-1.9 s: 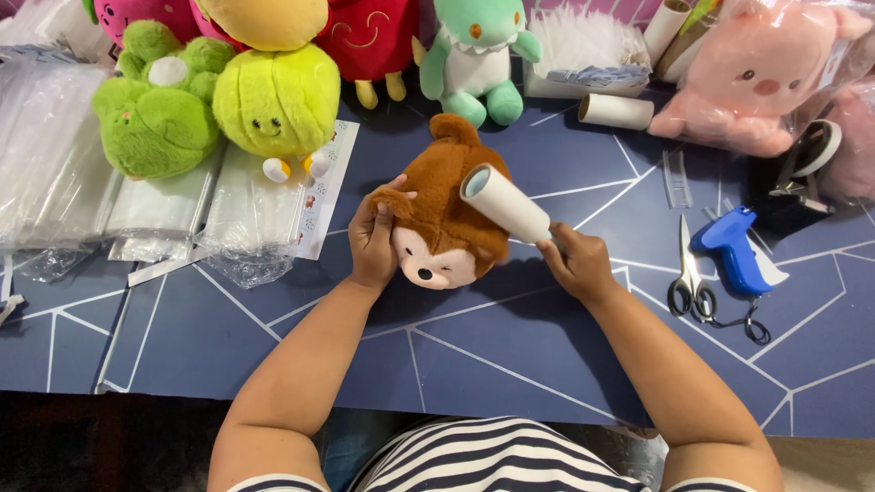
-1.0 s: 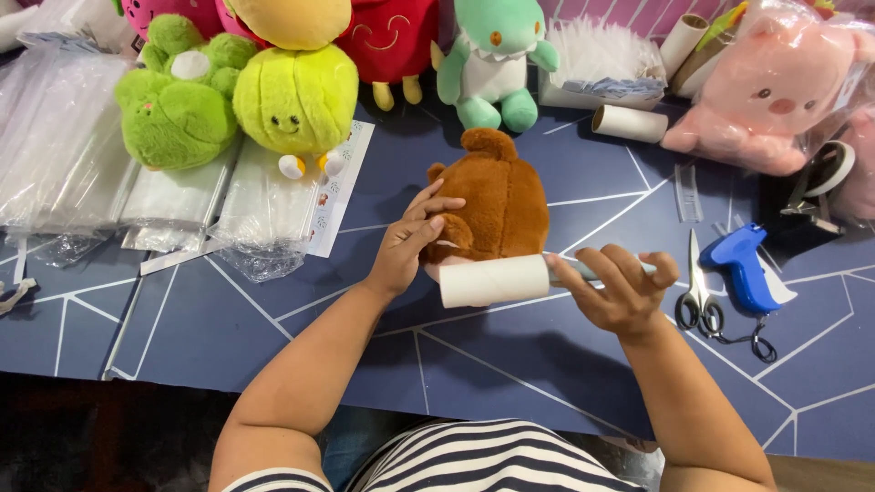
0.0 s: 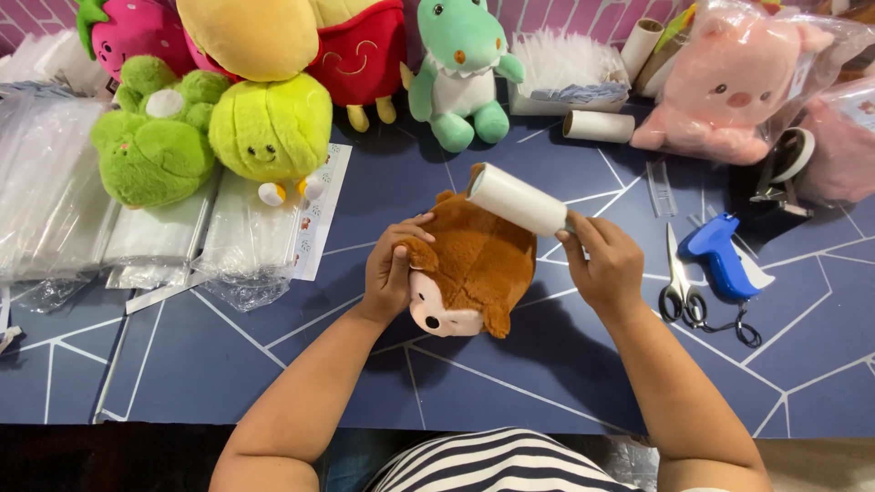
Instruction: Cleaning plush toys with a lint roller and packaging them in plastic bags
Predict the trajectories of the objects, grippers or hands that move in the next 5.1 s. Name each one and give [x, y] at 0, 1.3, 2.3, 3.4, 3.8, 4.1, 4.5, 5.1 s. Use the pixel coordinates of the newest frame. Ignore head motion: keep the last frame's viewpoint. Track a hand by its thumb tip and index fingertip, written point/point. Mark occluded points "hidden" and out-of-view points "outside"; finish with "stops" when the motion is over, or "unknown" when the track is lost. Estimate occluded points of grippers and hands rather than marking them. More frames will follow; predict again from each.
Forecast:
brown monkey plush toy: [469, 264] [454, 213] [465, 218] [458, 212] [453, 211] [458, 210] [474, 225] [481, 236]
lint roller with light blue handle: [522, 202] [514, 201] [495, 224] [513, 203] [521, 201] [499, 214] [566, 169] [561, 171]
left hand: [397, 245]/[427, 258] [445, 255]/[386, 179] [429, 260]/[419, 204] [419, 261]/[406, 197] [422, 256]/[403, 191] [422, 255]/[403, 190] [423, 261]/[424, 208] [428, 268]/[402, 192]
right hand: [563, 228]/[569, 213] [536, 240]/[533, 230] [522, 264]/[527, 249] [536, 244]/[537, 235] [545, 243]/[543, 234] [523, 257]/[527, 242] [577, 215]/[562, 222] [565, 221]/[549, 219]

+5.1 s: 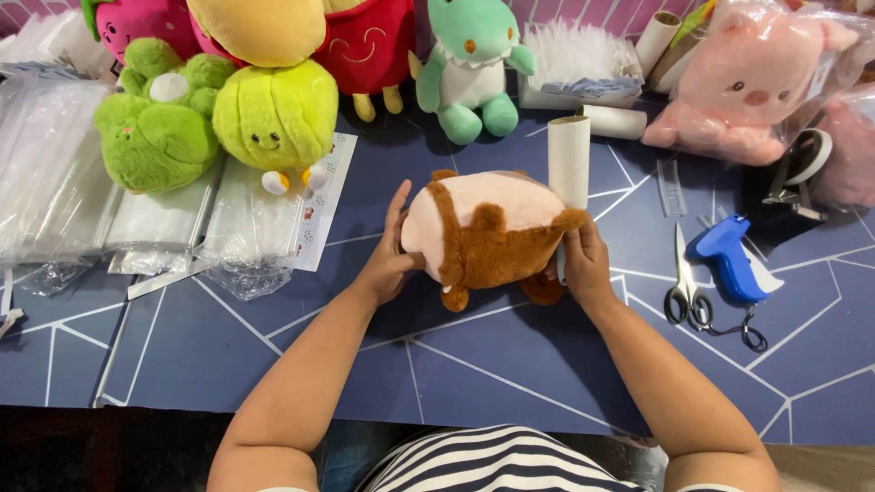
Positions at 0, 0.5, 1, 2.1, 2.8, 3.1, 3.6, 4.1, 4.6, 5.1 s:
brown monkey plush toy: [485, 232] [474, 222] [474, 231] [485, 249] [493, 253] [489, 256] [492, 259] [497, 253] [489, 259] [485, 244]
lint roller with light blue handle: [569, 168] [548, 182] [601, 158] [563, 246] [523, 285] [557, 239] [552, 255] [486, 298] [539, 237] [581, 238]
left hand: [430, 263]/[406, 185] [407, 257]/[401, 197] [425, 238]/[411, 197] [441, 292]/[430, 200] [455, 304]/[443, 206] [453, 308]/[448, 210] [456, 311]/[455, 214] [455, 303]/[451, 206] [455, 305]/[454, 210] [451, 287]/[431, 202]
right hand: [571, 219]/[555, 217] [560, 228]/[549, 214] [617, 208]/[603, 200] [588, 294]/[588, 282] [559, 329]/[557, 313] [580, 288]/[583, 276] [582, 305]/[585, 290] [531, 338]/[533, 320] [566, 289]/[573, 272] [601, 287]/[602, 275]

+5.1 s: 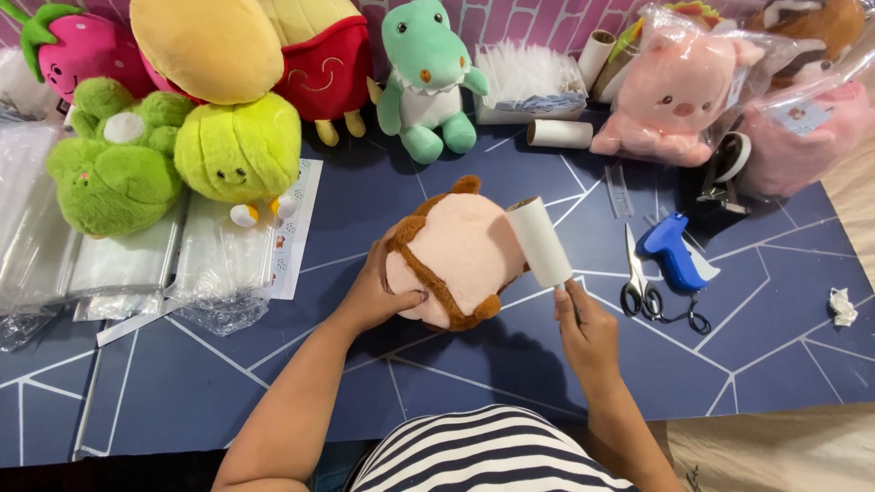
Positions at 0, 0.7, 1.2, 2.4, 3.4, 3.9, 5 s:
lint roller with light blue handle: [541, 246] [542, 250] [506, 292] [488, 278] [543, 256] [508, 291] [559, 249]
left hand: [427, 303]/[401, 223] [428, 301]/[402, 222] [423, 292]/[399, 221] [406, 271]/[390, 224] [431, 315]/[423, 240] [438, 319]/[424, 251] [427, 310]/[447, 274]
right hand: [562, 290]/[563, 278] [558, 296]/[545, 288] [528, 326]/[513, 319] [507, 322]/[503, 334] [563, 303]/[543, 324] [543, 331]/[537, 344] [578, 292]/[556, 303]

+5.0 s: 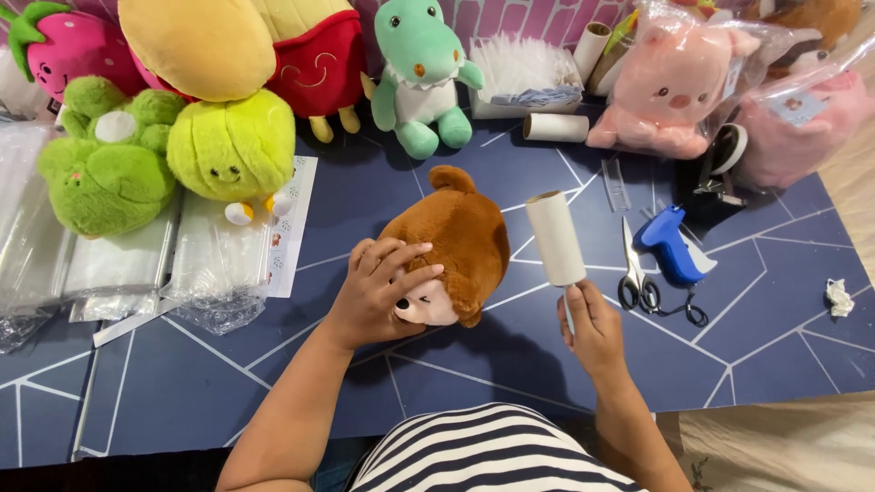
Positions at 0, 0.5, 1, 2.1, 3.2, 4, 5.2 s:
brown monkey plush toy: [446, 253] [442, 250] [437, 257] [449, 255] [435, 238] [431, 231] [432, 230]
lint roller with light blue handle: [556, 243] [497, 281] [499, 240] [503, 279] [513, 233] [511, 232] [466, 273]
left hand: [425, 306]/[444, 270] [416, 306]/[433, 262] [422, 307]/[436, 272] [420, 307]/[428, 257] [408, 306]/[382, 215] [404, 299]/[381, 212] [404, 295]/[379, 215]
right hand: [575, 286]/[554, 298] [531, 315]/[519, 313] [528, 279]/[528, 273] [542, 312]/[539, 307] [527, 273]/[507, 274] [518, 274]/[498, 280] [494, 311]/[485, 295]

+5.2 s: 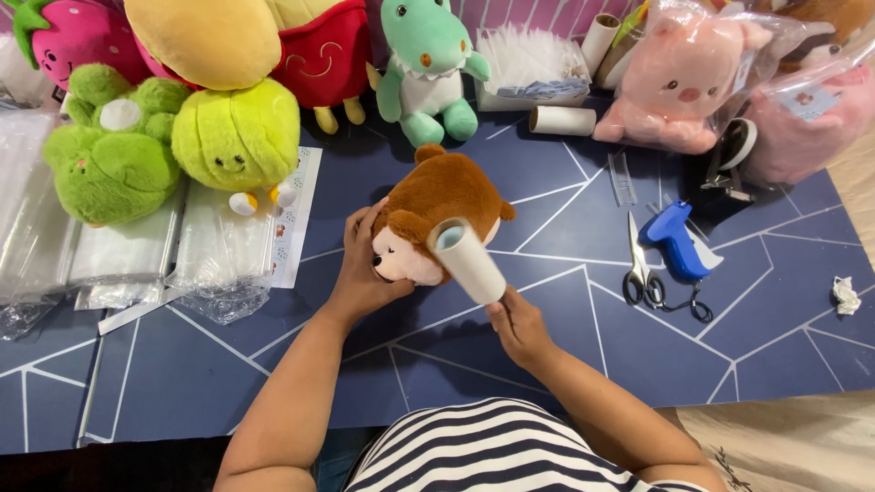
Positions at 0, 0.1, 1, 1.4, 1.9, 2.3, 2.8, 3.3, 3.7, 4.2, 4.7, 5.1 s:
brown monkey plush toy: [437, 219] [436, 220] [451, 237] [452, 227] [438, 242] [437, 242] [424, 241] [420, 237] [413, 236] [416, 240] stops
lint roller with light blue handle: [470, 264] [514, 233] [537, 208] [537, 221] [514, 229] [492, 197] [464, 167] [474, 150] [486, 209] [479, 193] [469, 203] [458, 251]
left hand: [408, 283]/[384, 203] [407, 282]/[385, 202] [417, 294]/[428, 233] [400, 265]/[383, 200] [434, 311]/[381, 188] [423, 285]/[375, 223] [405, 260]/[379, 200] [405, 245]/[385, 195] [400, 246]/[384, 198] [401, 247]/[389, 204] [401, 248]/[394, 210] [398, 243]/[400, 210]
right hand: [498, 301]/[489, 286] [522, 279]/[502, 265] [552, 250]/[529, 257] [553, 263]/[536, 264] [532, 266]/[520, 269] [516, 237]/[499, 249] [486, 209]/[471, 207] [511, 187]/[504, 187] [533, 242]/[536, 245] [519, 228]/[530, 231] [513, 228]/[517, 215] [508, 234]/[499, 220]

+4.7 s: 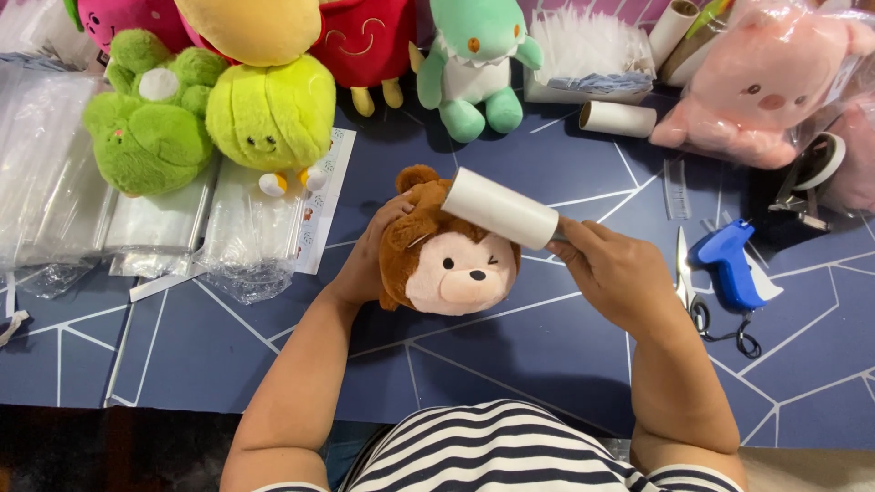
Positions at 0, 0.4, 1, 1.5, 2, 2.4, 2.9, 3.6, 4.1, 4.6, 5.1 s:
brown monkey plush toy: [447, 246] [447, 247] [445, 239] [433, 225] [429, 215] [433, 204] [430, 204] [427, 219] stops
lint roller with light blue handle: [505, 210] [487, 262] [496, 219] [480, 243] [469, 272] [452, 250] [430, 288] [484, 288] [491, 272] [496, 268] [499, 283]
left hand: [426, 253]/[423, 211] [424, 249]/[429, 213] [431, 270]/[416, 210] [438, 274]/[412, 192] [444, 274]/[405, 183] [441, 269]/[375, 191] [409, 245]/[368, 197] [421, 279]/[391, 194] [419, 275]/[386, 193] [420, 271]/[383, 192] [419, 266]/[379, 190]
right hand: [550, 244]/[556, 228] [544, 248]/[536, 233] [545, 233]/[549, 218] [534, 250]/[533, 232] [525, 263]/[510, 245] [504, 280]/[506, 257] [487, 296]/[477, 274] [530, 254]/[515, 238] [527, 240]/[514, 228] [534, 237]/[520, 224] [534, 250]/[517, 237]

